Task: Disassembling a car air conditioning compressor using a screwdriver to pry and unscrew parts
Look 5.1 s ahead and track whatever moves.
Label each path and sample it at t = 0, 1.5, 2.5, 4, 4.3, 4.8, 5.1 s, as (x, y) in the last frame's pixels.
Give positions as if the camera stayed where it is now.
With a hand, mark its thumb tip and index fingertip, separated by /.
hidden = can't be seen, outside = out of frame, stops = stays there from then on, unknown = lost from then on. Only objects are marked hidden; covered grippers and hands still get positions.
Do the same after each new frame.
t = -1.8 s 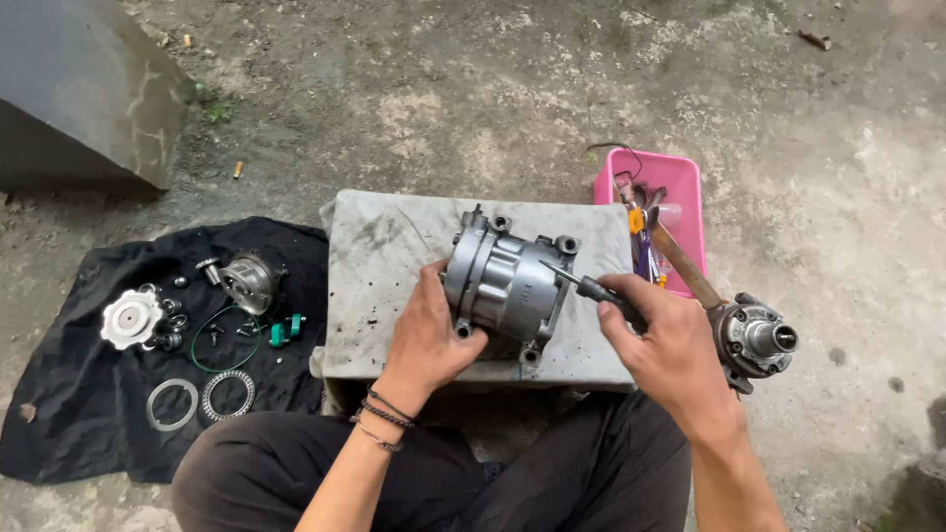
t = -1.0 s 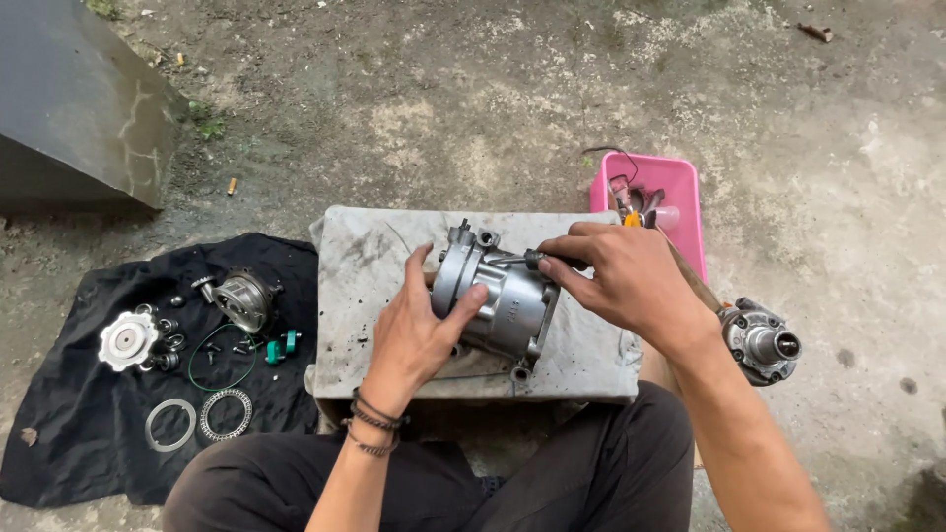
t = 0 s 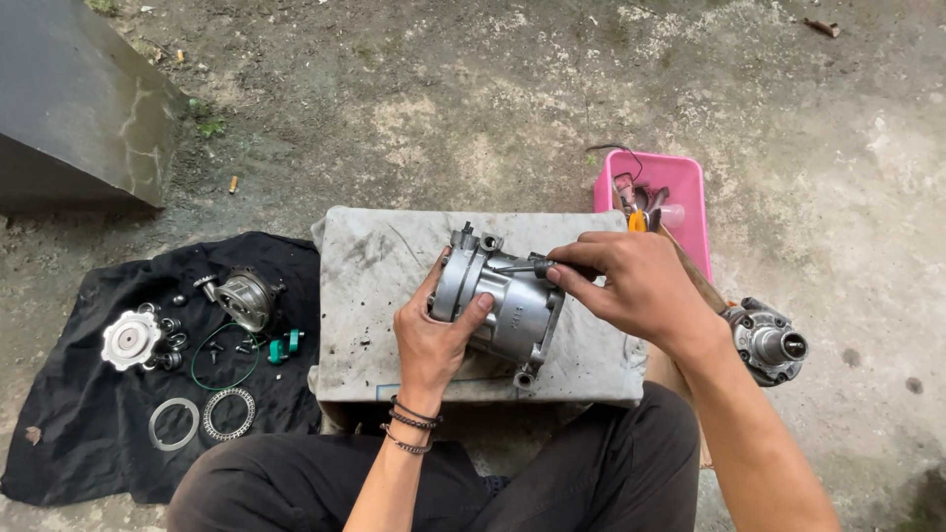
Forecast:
silver compressor housing: (498, 303) (501, 320) stops
black-handled screwdriver: (544, 267) (540, 287) (539, 287) (541, 289) (536, 284) (541, 291) (557, 285)
left hand: (498, 297)/(453, 254) (495, 324)/(453, 273) stops
right hand: (561, 272)/(550, 265) (549, 299)/(548, 288) (546, 300)/(545, 284) (546, 304)/(547, 293) (540, 293)/(539, 281) (546, 304)/(544, 294) (557, 292)/(553, 282)

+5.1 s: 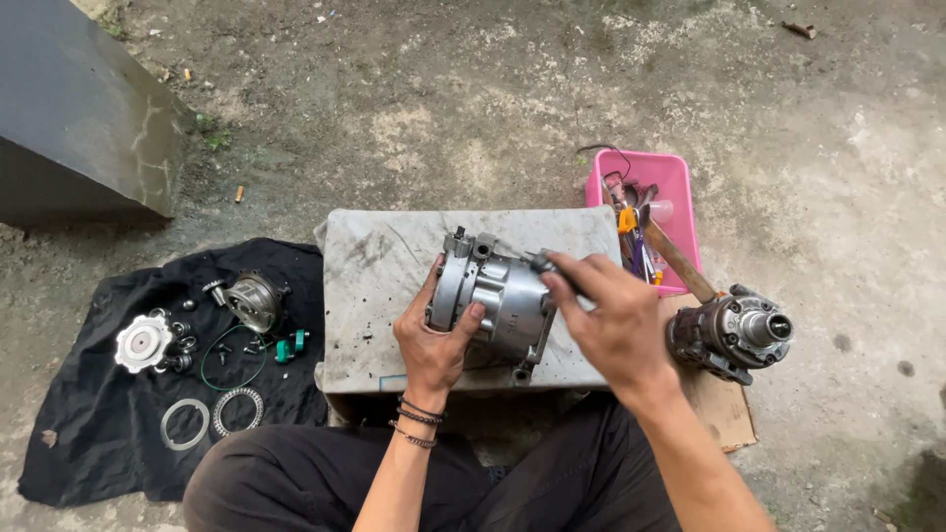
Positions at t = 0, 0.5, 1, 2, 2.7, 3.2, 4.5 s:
silver compressor housing: (491, 306) (492, 309) (489, 318) (488, 321) (489, 319) (489, 321) (500, 283)
black-handled screwdriver: (545, 266) (547, 269) (527, 281) (530, 280) (532, 278) (571, 258) (538, 299)
left hand: (491, 306)/(446, 261) (491, 308)/(446, 263) (485, 337)/(438, 280) (483, 345)/(436, 286) (484, 340)/(435, 284) (483, 344)/(433, 286) (439, 292)/(429, 266)
right hand: (546, 272)/(541, 263) (550, 275)/(552, 270) (535, 291)/(541, 292) (545, 285)/(566, 288) (540, 284)/(535, 276) (588, 258)/(571, 282) (499, 318)/(530, 318)

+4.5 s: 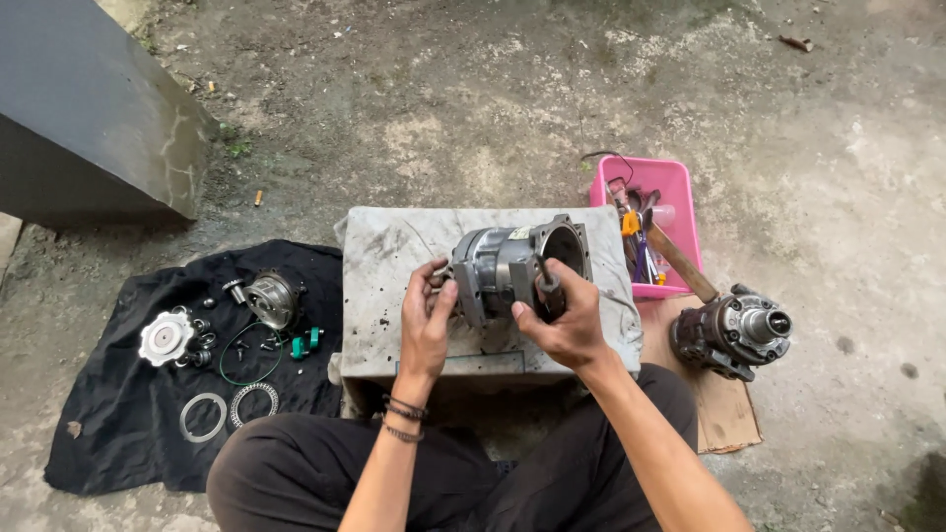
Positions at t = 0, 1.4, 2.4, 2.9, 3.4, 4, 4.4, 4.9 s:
black-handled screwdriver: (547, 287) (618, 294) (533, 310) (511, 315) (513, 332) stops
left hand: (455, 281)/(445, 261) (512, 235)/(495, 214) (507, 232)/(493, 213) (474, 236)/(470, 215) (455, 240)/(459, 222) (450, 241)/(457, 228) (456, 243)/(462, 228) (458, 244)/(463, 227)
right hand: (510, 305)/(539, 305) (617, 306)/(605, 318) (535, 322)/(532, 315) (512, 327)/(514, 316) (518, 340)/(519, 337) stops

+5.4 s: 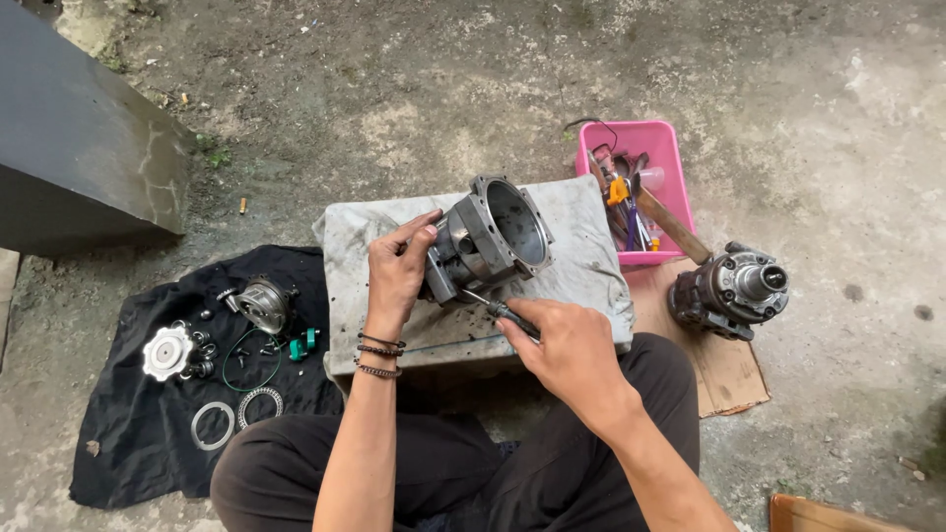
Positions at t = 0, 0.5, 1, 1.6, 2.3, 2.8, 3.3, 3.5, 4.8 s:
black-handled screwdriver: (503, 312) (513, 316) (498, 307) (483, 295) (489, 301) (489, 303) (497, 300) (492, 300) (489, 289)
left hand: (434, 229)/(439, 211) (431, 223)/(440, 211) (431, 224)/(440, 213) (435, 226)/(442, 212) (434, 237)/(445, 229) (435, 239)/(447, 229) (433, 237)/(446, 228) (434, 237)/(446, 229) (418, 236)/(431, 223)
right hand: (507, 324)/(507, 308) (518, 328)/(519, 314) (501, 319)/(502, 304) (484, 306)/(491, 301) (495, 313)/(501, 308) (490, 317)/(494, 308) (499, 309)/(502, 311) (494, 311)/(497, 315) (492, 303)/(495, 292)

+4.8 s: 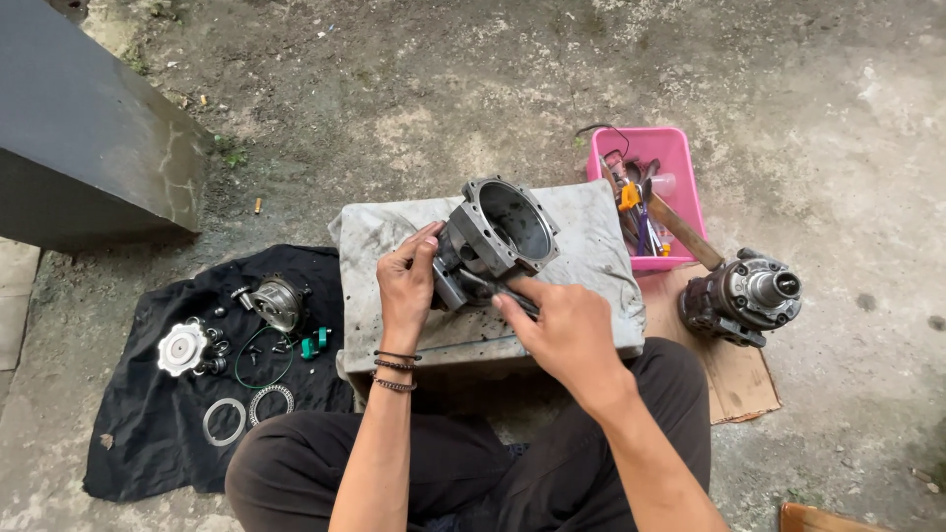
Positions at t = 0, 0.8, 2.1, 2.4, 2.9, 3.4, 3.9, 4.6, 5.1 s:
silver compressor housing: (489, 244) (495, 245) (500, 250) (498, 254) (494, 263) (498, 268) (503, 271) (498, 264) (497, 266)
black-handled screwdriver: (501, 291) (512, 307) (589, 278) (546, 222) (608, 228) (600, 231) (618, 248) (574, 308) (571, 304)
left hand: (432, 238)/(445, 226) (439, 238)/(451, 225) (449, 241)/(461, 237) (455, 246)/(458, 229) (500, 307)/(442, 221) (517, 335)/(432, 228) (516, 332)/(458, 247) (508, 310)/(452, 241) (507, 311)/(450, 242)
right hand: (504, 305)/(507, 295) (518, 321)/(517, 306) (583, 291)/(584, 299) (505, 255)/(532, 260) (536, 260)/(584, 265) (557, 255)/(585, 255) (601, 256)/(582, 267) (577, 325)/(576, 299) (569, 317)/(565, 295)

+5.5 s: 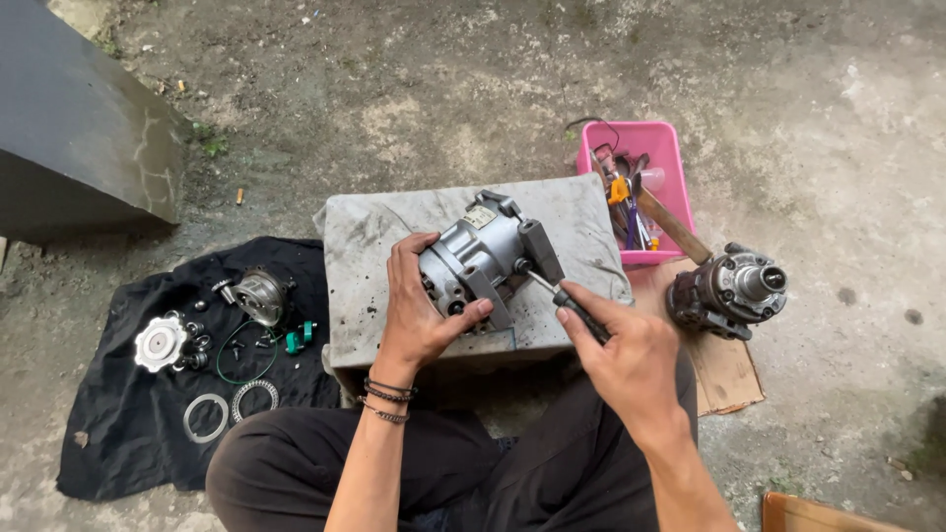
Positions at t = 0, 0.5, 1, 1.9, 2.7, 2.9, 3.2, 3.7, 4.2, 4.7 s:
black-handled screwdriver: (565, 300) (560, 291) (562, 293) (559, 291) (567, 292) (565, 288) (573, 283) (571, 291) (576, 300) (560, 285)
right hand: (564, 316)/(563, 288) (555, 308)/(553, 284) (560, 312)/(559, 288) (561, 305)/(556, 283) (582, 296)/(572, 288) (579, 287)/(562, 289) (588, 277)/(575, 290) (573, 297)/(567, 285) (574, 312)/(575, 290) (556, 295)/(555, 273)

